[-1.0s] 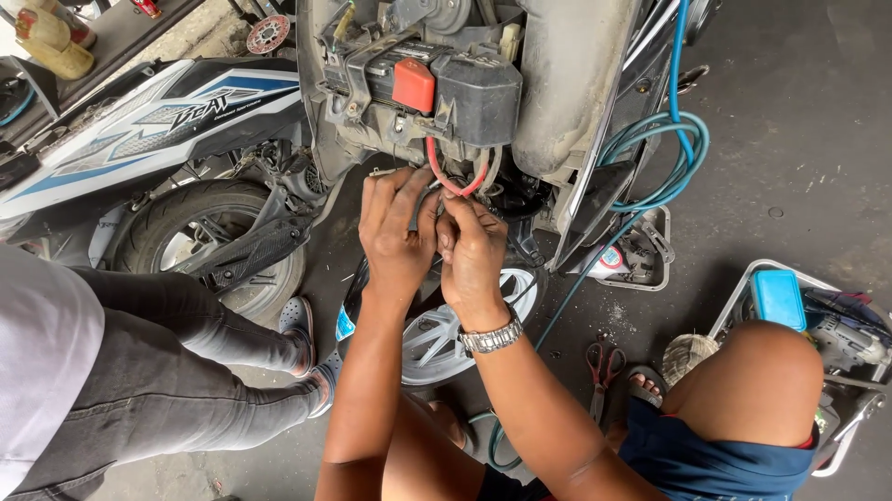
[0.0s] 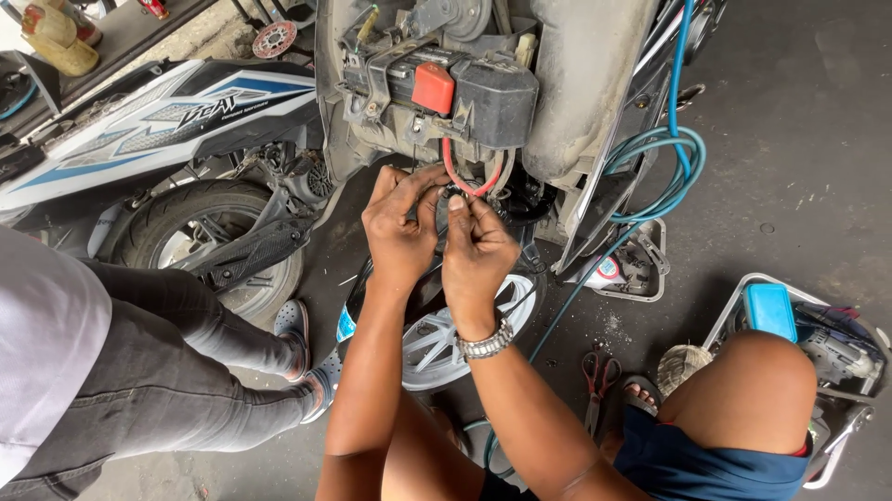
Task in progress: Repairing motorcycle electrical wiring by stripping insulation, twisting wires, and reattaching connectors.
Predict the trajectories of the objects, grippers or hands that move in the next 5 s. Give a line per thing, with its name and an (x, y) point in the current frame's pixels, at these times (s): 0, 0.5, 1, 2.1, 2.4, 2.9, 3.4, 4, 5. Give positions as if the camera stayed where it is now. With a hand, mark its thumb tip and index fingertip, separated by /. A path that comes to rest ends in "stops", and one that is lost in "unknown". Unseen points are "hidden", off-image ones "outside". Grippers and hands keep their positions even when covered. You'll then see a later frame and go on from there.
thin black wire with metal ring terminal: (453, 192) (462, 195) (457, 194) (440, 175) (447, 187) (447, 200) (447, 196) (446, 185) (438, 178)
left hand: (438, 180)/(446, 172) (453, 187)/(443, 170) (445, 186)/(435, 170) (438, 182)/(428, 170) (446, 188)/(441, 173) (436, 202)/(438, 187) (452, 199)/(439, 180) (453, 187)/(439, 192) (431, 193)/(417, 179)
right hand: (456, 202)/(454, 195) (458, 210)/(461, 194) (457, 193)/(456, 194) (454, 188)/(443, 191) (459, 194)/(448, 204) (477, 199)/(461, 192) (458, 213)/(469, 198) (455, 217)/(462, 186) (471, 230)/(462, 183)

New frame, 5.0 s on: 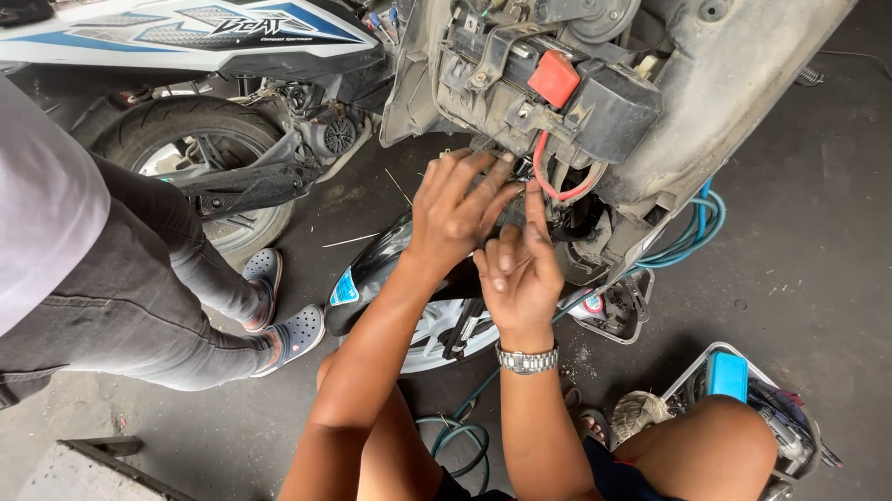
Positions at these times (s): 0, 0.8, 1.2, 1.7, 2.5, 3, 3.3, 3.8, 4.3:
thin black wire with metal ring terminal: (520, 170) (521, 172) (523, 176) (518, 184) (522, 191) (522, 191) (524, 186) hidden hidden
left hand: (515, 184)/(509, 165) (525, 177)/(516, 161) (533, 188)/(522, 163) (518, 192)/(518, 181) (516, 189)/(530, 179) (503, 188)/(526, 182) (510, 195)/(523, 186) (521, 178)/(509, 182) (517, 171)/(508, 189)
right hand: (533, 232)/(531, 183) (498, 233)/(525, 179) (503, 231)/(523, 179) (513, 201)/(523, 179) (527, 200)/(514, 196) (523, 205)/(516, 191) (523, 223)/(523, 204) (528, 380)/(520, 364) (667, 426)/(663, 417)

